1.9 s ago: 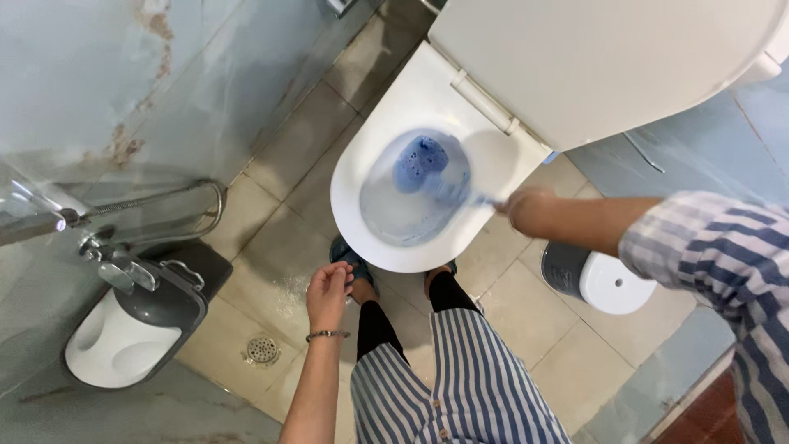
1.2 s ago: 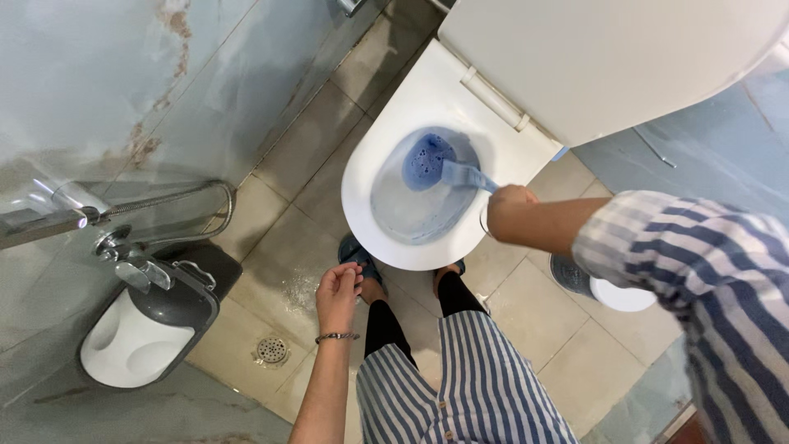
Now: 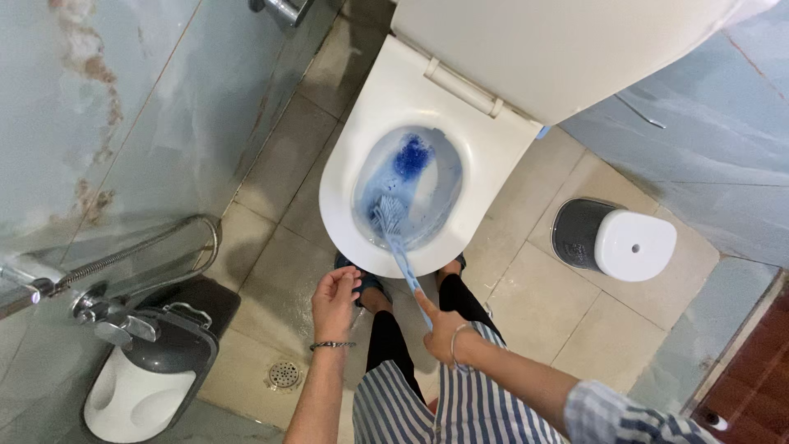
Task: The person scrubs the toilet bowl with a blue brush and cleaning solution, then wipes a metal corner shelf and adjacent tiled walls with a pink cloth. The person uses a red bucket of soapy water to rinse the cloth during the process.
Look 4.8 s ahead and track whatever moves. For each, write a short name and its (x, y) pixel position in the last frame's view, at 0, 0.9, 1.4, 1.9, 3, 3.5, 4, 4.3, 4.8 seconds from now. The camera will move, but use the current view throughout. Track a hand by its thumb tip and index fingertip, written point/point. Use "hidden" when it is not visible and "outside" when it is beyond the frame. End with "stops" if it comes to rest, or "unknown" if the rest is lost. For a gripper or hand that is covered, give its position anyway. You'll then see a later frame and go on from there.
blue toilet brush: (402, 257) (418, 180) (420, 174) (414, 176) (421, 174) (413, 165) (387, 225) (410, 180) (401, 195)
left hand: (348, 276)/(355, 272) (340, 266)/(344, 263) (333, 257)/(338, 254) (331, 262)/(336, 260) (342, 260)/(346, 259) (346, 259)/(350, 257) (359, 261)/(365, 260) (343, 257)/(349, 255) (349, 264)/(353, 261)
right hand: (434, 336)/(423, 286) (428, 230)/(427, 196) (429, 198)/(428, 203) (407, 181)/(412, 179) (425, 207)/(436, 191) (425, 159)/(429, 159) (396, 301)/(402, 255) (397, 210)/(409, 188) (396, 242)/(408, 207)

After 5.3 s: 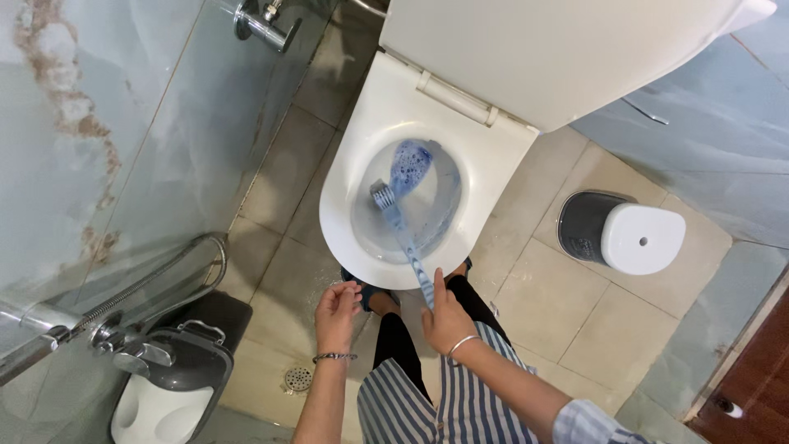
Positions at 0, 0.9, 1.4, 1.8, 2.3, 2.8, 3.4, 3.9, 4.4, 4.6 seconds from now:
blue toilet brush: (404, 238) (420, 156) (415, 208) (395, 257) (389, 259) (459, 248) (410, 261) (442, 243) (482, 248) (579, 244)
left hand: (349, 288)/(355, 283) (339, 285)/(342, 282) (350, 287)/(355, 283) (348, 290)/(352, 286) (340, 309)/(345, 304) (339, 300)/(343, 295) (330, 315)/(335, 308) (322, 320)/(327, 313) (329, 312)/(334, 306) (353, 299)/(358, 294)
right hand: (424, 309)/(437, 265) (434, 145)/(434, 154) (436, 269)/(436, 236) (445, 324)/(433, 277) (433, 323)/(423, 278) (533, 246)/(498, 240) (484, 255)/(454, 247) (497, 263)/(488, 255) (524, 293)/(521, 257) (620, 315)/(619, 292)

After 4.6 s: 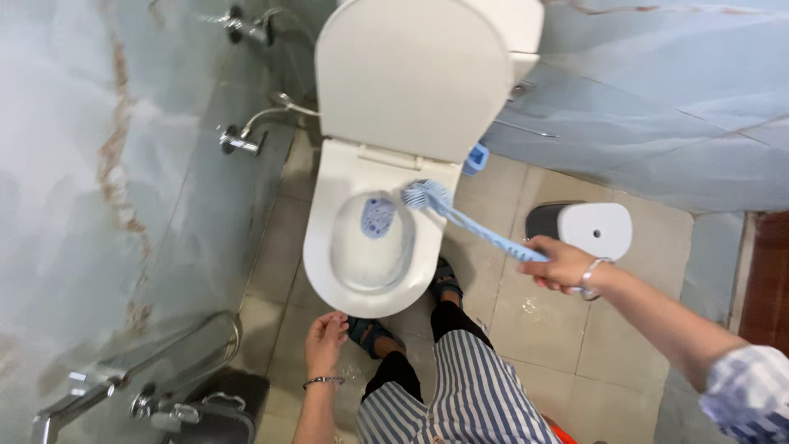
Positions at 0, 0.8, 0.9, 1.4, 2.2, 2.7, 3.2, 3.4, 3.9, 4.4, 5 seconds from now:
blue toilet brush: (469, 224) (515, 141) (509, 135) (490, 128) (533, 158) hidden hidden hidden hidden hidden hidden
red plastic basin: (561, 435) (561, 435) (561, 435) (561, 435) (561, 435) (561, 435) (561, 435) (561, 435) (561, 435) (561, 435) outside
left hand: (335, 317)/(340, 313) (459, 266)/(460, 265) (463, 263)/(464, 261) (460, 265)/(461, 263) (478, 400)/(475, 390) outside outside outside outside outside (563, 421)/(567, 421)
right hand: (520, 270)/(523, 257) (523, 151)/(526, 155) (515, 143)/(516, 145) (503, 124)/(500, 120) (461, 258)/(453, 260) outside outside outside outside outside outside

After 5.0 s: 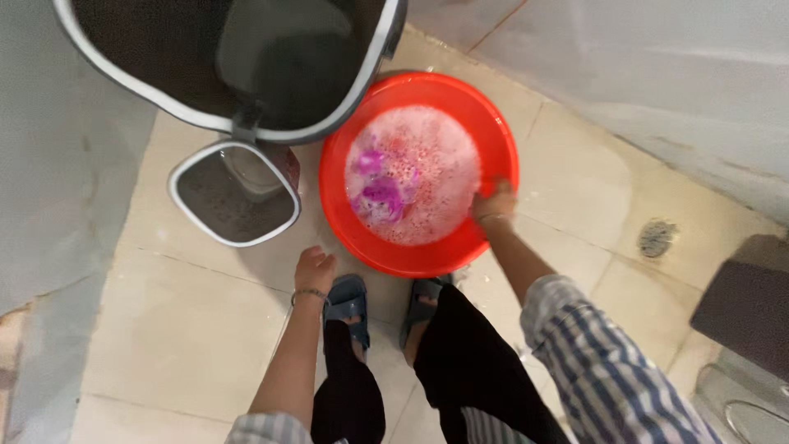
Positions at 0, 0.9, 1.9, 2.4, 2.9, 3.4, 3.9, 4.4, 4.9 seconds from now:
red plastic basin: (419, 173) (484, 225) (287, 127) outside (252, 15) (262, 18) (240, 3) outside outside
left hand: (332, 255)/(320, 247) (379, 310)/(373, 299) (7, 247)/(24, 229) outside/(6, 70) (4, 33)/(22, 73) (21, 37)/(23, 52) outside outside outside
right hand: (475, 192)/(496, 175) (641, 161)/(645, 171) (567, 28)/(535, 9) outside outside outside outside/(442, 7) (436, 120)/(424, 115) (350, 108)/(343, 103)

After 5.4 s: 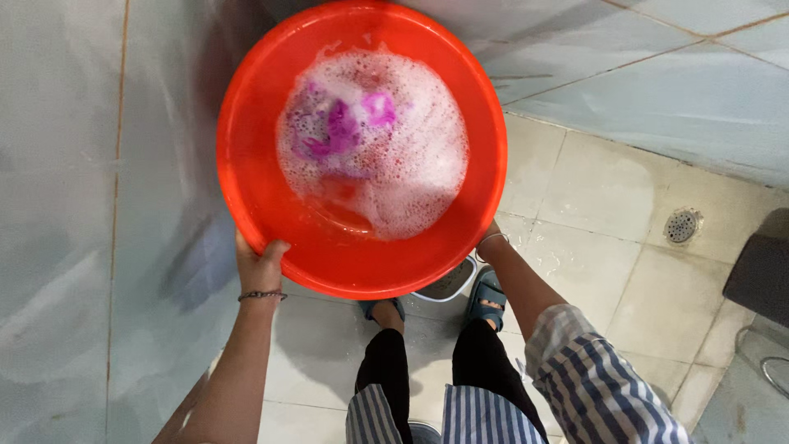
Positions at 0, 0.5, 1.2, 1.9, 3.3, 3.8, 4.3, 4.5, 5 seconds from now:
red plastic basin: (361, 149) (384, 160) (380, 151) (386, 153) (401, 156) stops
pink cloth: (339, 125) (339, 125) (339, 125) (339, 125) (384, 126) (393, 112) (390, 118) (398, 126) (418, 113)
small grey mug with white rim: (446, 281) (471, 290) (542, 269) (514, 221) hidden hidden hidden hidden (531, 252)
left hand: (283, 244)/(255, 209) (315, 263)/(285, 226) (332, 261)/(302, 235) (309, 247)/(287, 243) (307, 225)/(302, 210) (300, 226)/(301, 213) (299, 230)/(300, 218) (300, 235)/(302, 224) (304, 291)/(304, 270)
right hand: (462, 213)/(456, 205) (480, 269)/(484, 265) (568, 284)/(571, 275) (531, 219)/(539, 211) (390, 177)/(370, 144) (360, 175)/(359, 143) (384, 130)/(374, 88) (379, 170)/(361, 145) (445, 134)/(433, 98)

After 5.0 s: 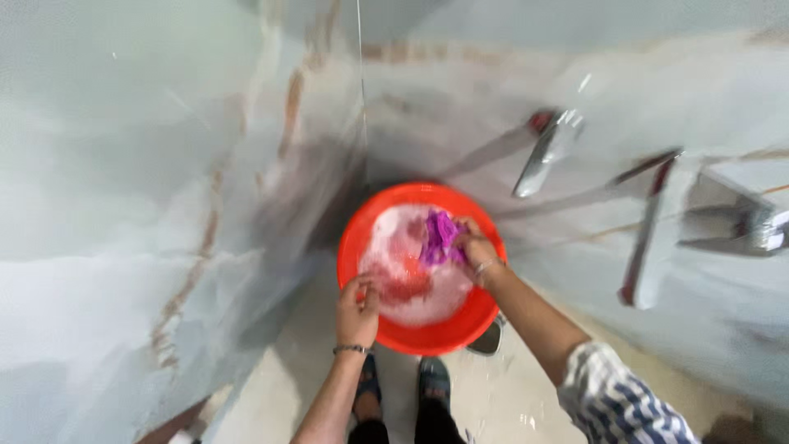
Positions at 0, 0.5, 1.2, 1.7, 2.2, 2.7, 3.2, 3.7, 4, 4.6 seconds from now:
pink cloth: (441, 239) (656, 98) outside outside outside hidden outside outside outside outside
left hand: (373, 289)/(375, 279) (363, 236)/(370, 224) unknown
right hand: (456, 241)/(453, 224) outside unknown

